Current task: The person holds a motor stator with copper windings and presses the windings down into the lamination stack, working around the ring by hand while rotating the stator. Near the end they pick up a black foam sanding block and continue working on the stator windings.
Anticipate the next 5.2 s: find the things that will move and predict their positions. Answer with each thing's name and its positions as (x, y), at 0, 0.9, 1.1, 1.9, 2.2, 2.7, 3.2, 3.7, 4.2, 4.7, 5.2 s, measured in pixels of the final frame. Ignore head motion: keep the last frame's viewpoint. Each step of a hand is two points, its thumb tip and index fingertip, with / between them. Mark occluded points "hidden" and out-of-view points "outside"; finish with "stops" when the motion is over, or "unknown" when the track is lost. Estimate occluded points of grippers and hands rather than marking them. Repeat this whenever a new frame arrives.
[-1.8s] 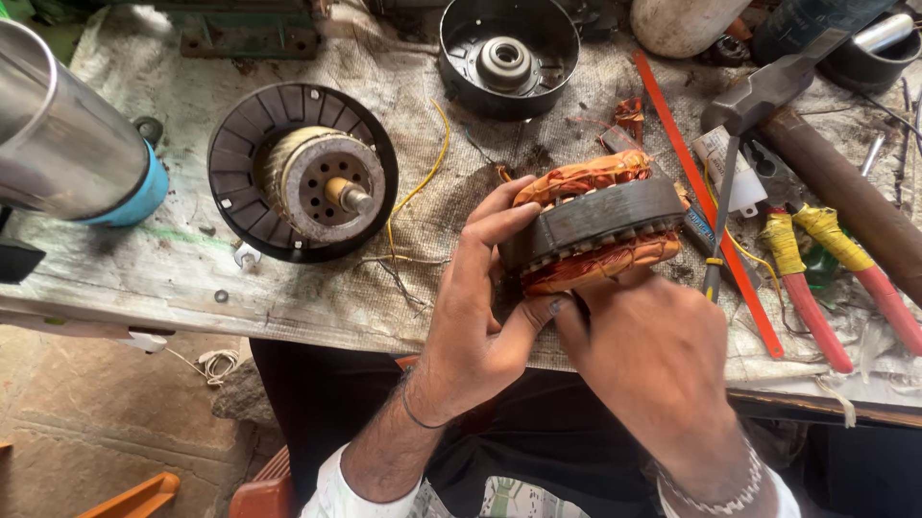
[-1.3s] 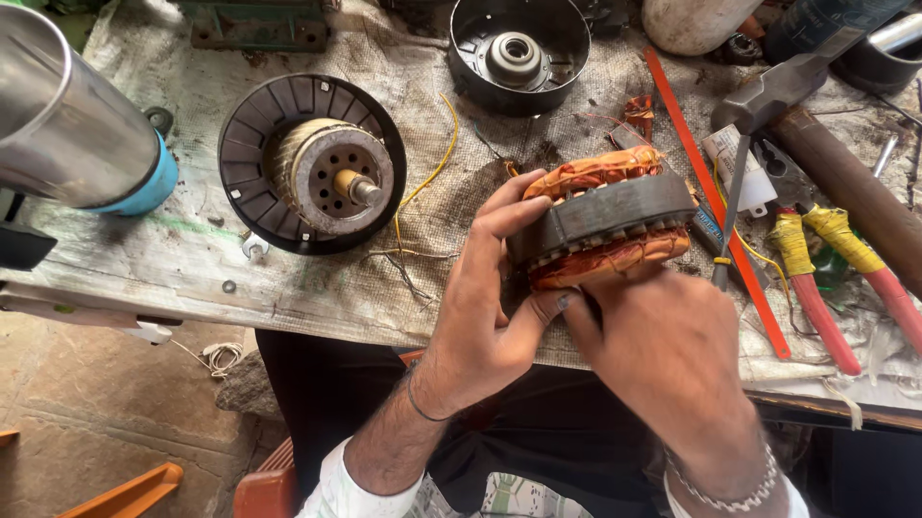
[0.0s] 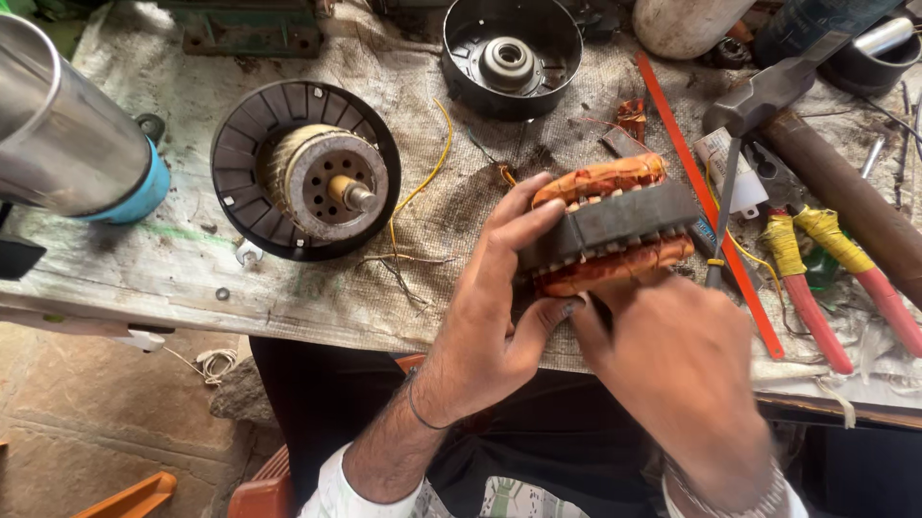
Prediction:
folded black sandpaper: hidden (614, 307) (616, 307) (618, 320) (611, 315) (608, 325) (611, 317) (610, 319) (606, 309) (606, 282) (601, 283)
left hand: (564, 298)/(558, 204) (567, 298)/(577, 185) (563, 300)/(571, 186) (551, 307)/(568, 190) (556, 301)/(561, 195) (546, 302)/(567, 195) (552, 298)/(561, 192) (550, 296)/(559, 192) (548, 297)/(559, 193) (540, 302)/(551, 194) (534, 301)/(548, 193)
right hand: (580, 312)/(602, 304) (590, 296)/(621, 300) (590, 295)/(618, 291) (583, 312)/(598, 292) (582, 309)/(598, 297) (576, 310)/(593, 307) (569, 306)/(586, 300) (567, 306)/(587, 304) (575, 303)/(592, 312) (563, 303)/(583, 302) (559, 298)/(572, 285)

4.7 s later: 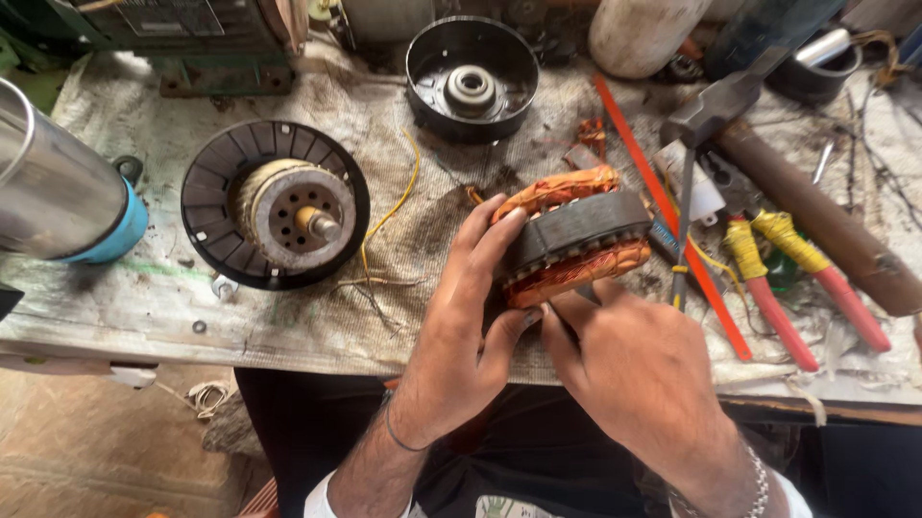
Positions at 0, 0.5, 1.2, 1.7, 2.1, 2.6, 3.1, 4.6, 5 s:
motor stator with copper windings: (573, 236) (571, 238) (570, 228) (546, 209) (554, 216) (563, 226) (563, 225) (534, 218) (535, 217)
folded black sandpaper: (583, 294) (579, 294) (582, 321) (700, 315) (705, 296) (704, 295) (701, 293) (695, 257) (671, 256)
left hand: (519, 316)/(519, 212) (514, 316)/(517, 211) (521, 307)/(505, 202) (513, 290)/(457, 180) (514, 303)/(466, 192) (534, 311)/(493, 212) (528, 308)/(494, 210) (510, 288)/(455, 205) (509, 286)/(454, 205)
right hand: (543, 316)/(564, 314) (539, 311)/(553, 298) (560, 353)/(550, 293) (709, 326)/(732, 231) (749, 295)/(700, 237) (749, 297)/(694, 234) (740, 289)/(696, 219) (660, 331)/(681, 213) (672, 305)/(691, 202)

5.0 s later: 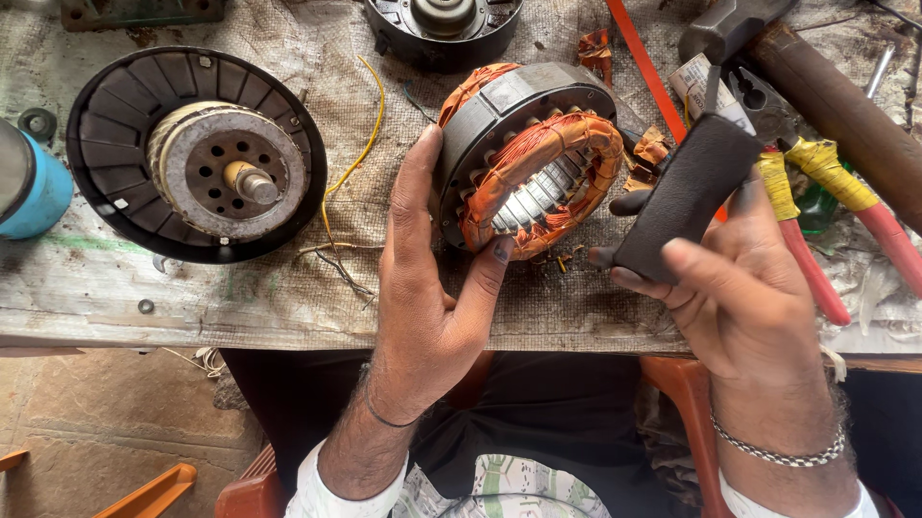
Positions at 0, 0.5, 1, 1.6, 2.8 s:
folded black sandpaper: (686, 199) (680, 205) (678, 206) (676, 207) (672, 223)
right hand: (685, 255)/(711, 132) (696, 235)/(676, 135) (694, 237)/(672, 149) (693, 241)/(672, 150) (689, 254)/(666, 174)

